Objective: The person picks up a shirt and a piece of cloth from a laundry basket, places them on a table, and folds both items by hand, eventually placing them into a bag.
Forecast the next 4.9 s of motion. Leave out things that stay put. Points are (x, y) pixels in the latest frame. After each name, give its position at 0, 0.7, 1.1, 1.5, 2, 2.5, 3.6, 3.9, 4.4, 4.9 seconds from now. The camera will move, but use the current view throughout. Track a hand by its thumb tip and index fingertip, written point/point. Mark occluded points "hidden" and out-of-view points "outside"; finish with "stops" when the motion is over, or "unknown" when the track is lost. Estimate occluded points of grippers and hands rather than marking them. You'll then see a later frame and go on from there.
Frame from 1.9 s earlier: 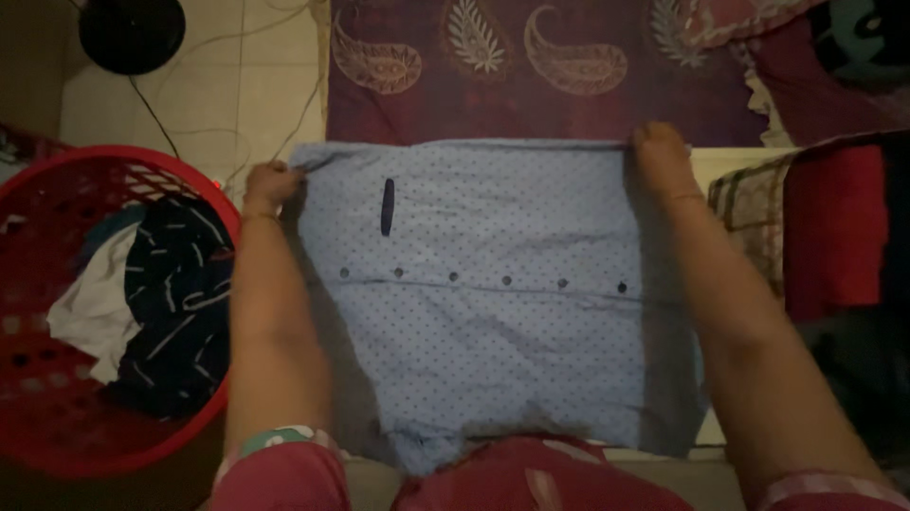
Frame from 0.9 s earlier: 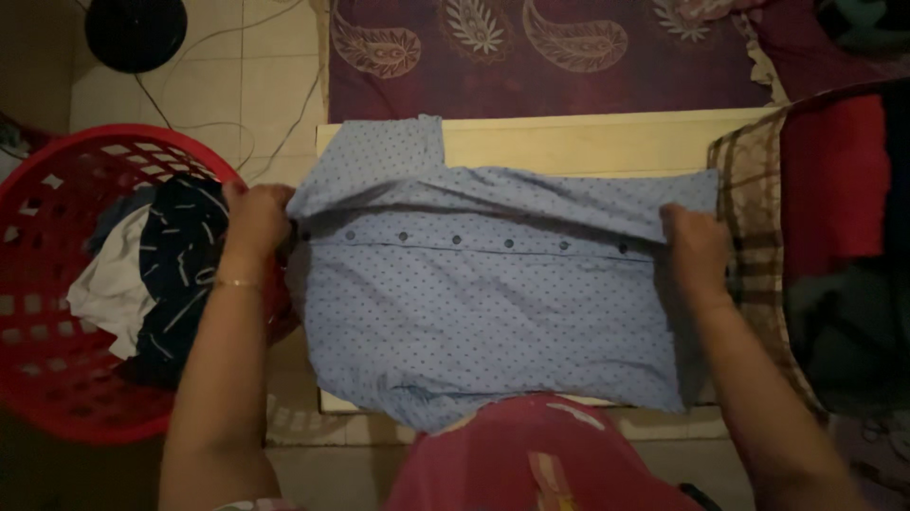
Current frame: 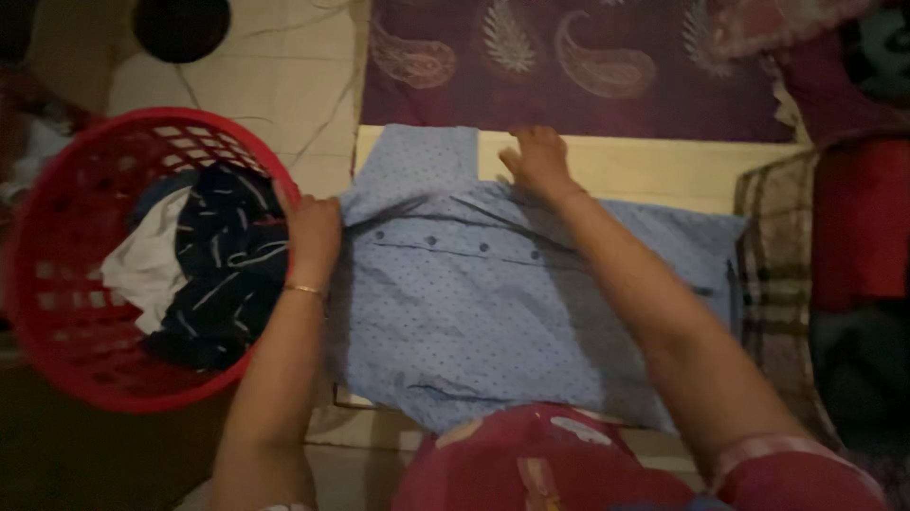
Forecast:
light blue dotted button-up shirt: (519, 301) (503, 306) (524, 313) (537, 307) (518, 307) (524, 305) (531, 298) (533, 304) (539, 305) (525, 306)
left hand: (329, 210)/(329, 215) (329, 206)/(326, 220) (332, 204)/(328, 216) (339, 203)/(327, 209) (471, 263)/(457, 246) (456, 276)/(440, 244) (395, 247)/(382, 218) (392, 243)/(383, 229) (359, 244)/(360, 235) (357, 184)/(351, 189)
right hand: (501, 156)/(511, 134) (497, 111)/(478, 117) (515, 211)/(501, 192) (572, 443)/(567, 426) (701, 252)/(720, 262) (731, 245)/(740, 235) (606, 396)/(600, 357) (686, 457)/(666, 425) (831, 379)/(821, 377) (748, 237)/(748, 224)

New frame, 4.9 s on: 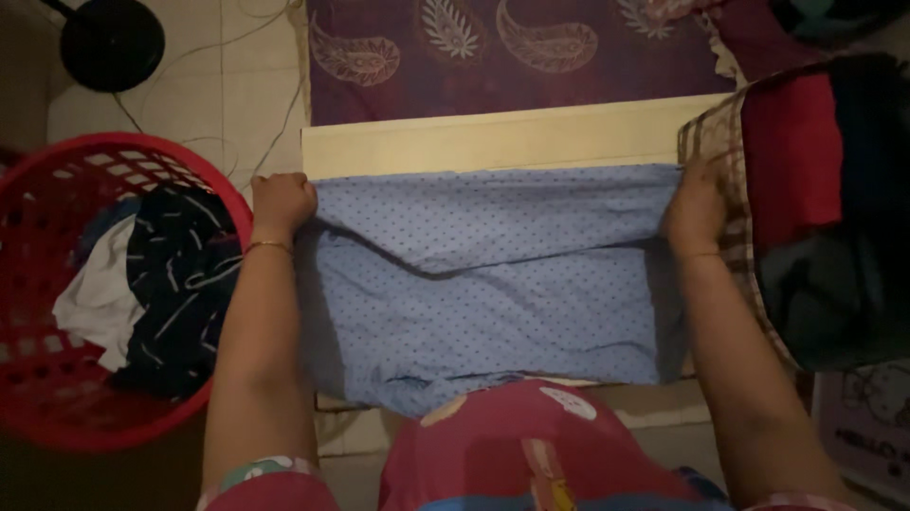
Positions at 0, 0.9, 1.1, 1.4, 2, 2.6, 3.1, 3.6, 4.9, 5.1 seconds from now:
light blue dotted button-up shirt: (491, 281) (483, 272) (484, 269) (484, 269) (486, 260) (494, 256) (486, 252) (483, 253) (482, 241) (480, 227)
left hand: (306, 184)/(301, 190) (292, 181)/(283, 190) (289, 179)/(284, 181) (298, 184)/(299, 175) (306, 145)/(294, 134) (325, 317)/(308, 347) (249, 342)/(252, 344) (286, 340)/(291, 345) (289, 322)/(271, 293) (274, 234)/(271, 210)
right hand: (692, 183)/(691, 170) (605, 206)/(624, 174) (623, 189)/(641, 160) (655, 167)/(654, 153) (639, 167)/(637, 152) (664, 308)/(699, 286) (675, 308)/(687, 301) (634, 349)/(649, 347) (699, 278)/(701, 273) (700, 223)/(696, 215)

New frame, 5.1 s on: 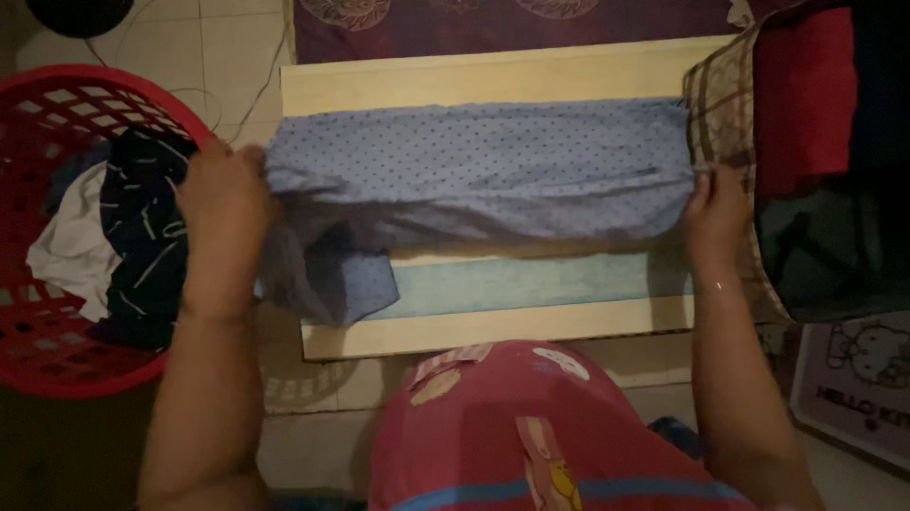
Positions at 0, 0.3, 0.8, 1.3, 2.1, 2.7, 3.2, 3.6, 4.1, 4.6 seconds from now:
light blue dotted button-up shirt: (476, 182) (483, 176) (487, 178) (466, 184) (443, 173) (451, 188) (456, 190) (477, 181) stops
left hand: (259, 189)/(256, 163) (280, 96)/(278, 95) (290, 149)/(260, 126) (316, 286)/(309, 297) (266, 228)/(266, 223) (259, 242)/(269, 231) (302, 207)/(279, 184) (284, 214)/(280, 198) (292, 240)/(280, 211) (274, 227)/(277, 195)
right hand: (707, 177)/(703, 169) (683, 140)/(681, 141) (625, 157)/(628, 148) (363, 320)/(336, 289) unknown

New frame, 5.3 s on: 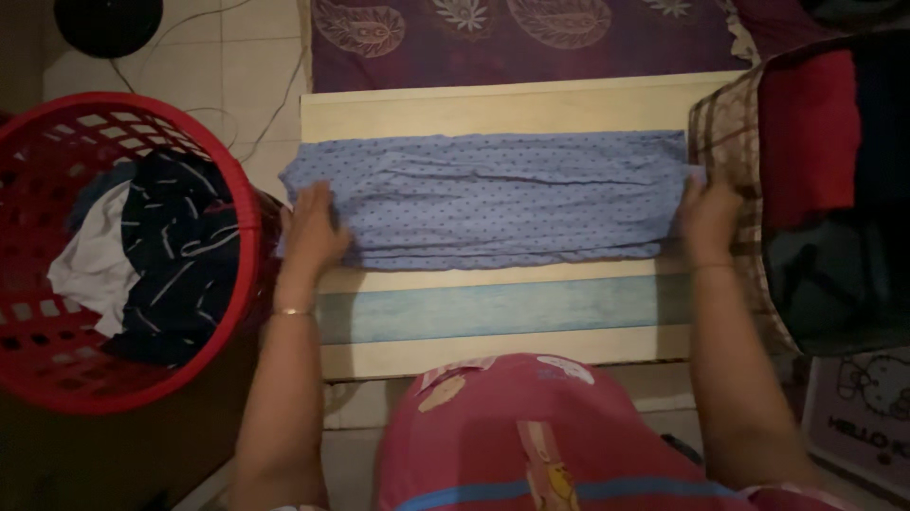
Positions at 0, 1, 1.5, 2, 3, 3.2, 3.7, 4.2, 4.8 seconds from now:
light blue dotted button-up shirt: (495, 199) (487, 202) (519, 197) (601, 207) (485, 210) (478, 212) (591, 220) (609, 241) (563, 223)
left hand: (345, 230)/(325, 185) (400, 202)/(399, 191) (438, 225)/(413, 190) (415, 219)/(381, 201) (285, 208)/(268, 198) (278, 207)/(253, 185) (389, 159)/(382, 137) (597, 221)/(594, 181) (551, 319)/(575, 286)
right hand: (697, 175)/(707, 173) (655, 191)/(684, 193) (726, 175)/(773, 157) (839, 190)/(858, 198) (678, 182)/(714, 168) (667, 194)/(696, 188) (834, 211)/(838, 198) (863, 286)/(865, 261) (672, 177)/(682, 154)

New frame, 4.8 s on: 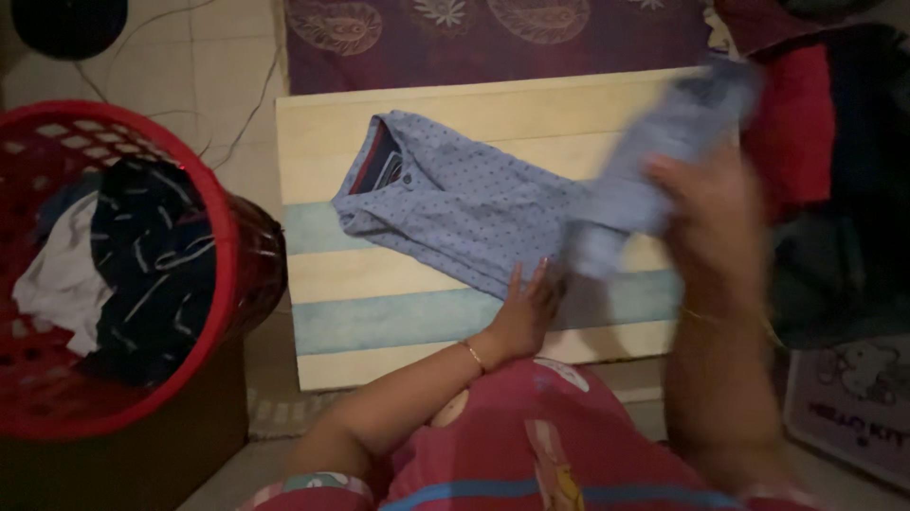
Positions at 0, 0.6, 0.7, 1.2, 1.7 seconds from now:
light blue dotted button-up shirt: (547, 224) (464, 204) (466, 210) (465, 216) (466, 223)
left hand: (538, 319)/(562, 286) (539, 337)/(542, 293) (529, 334)/(525, 299) (524, 294)/(521, 300) (425, 194)/(408, 156)
right hand: (653, 179)/(663, 155) (380, 172)/(421, 127) (438, 165)/(453, 128) (538, 237)/(538, 212) (521, 239)/(565, 194)

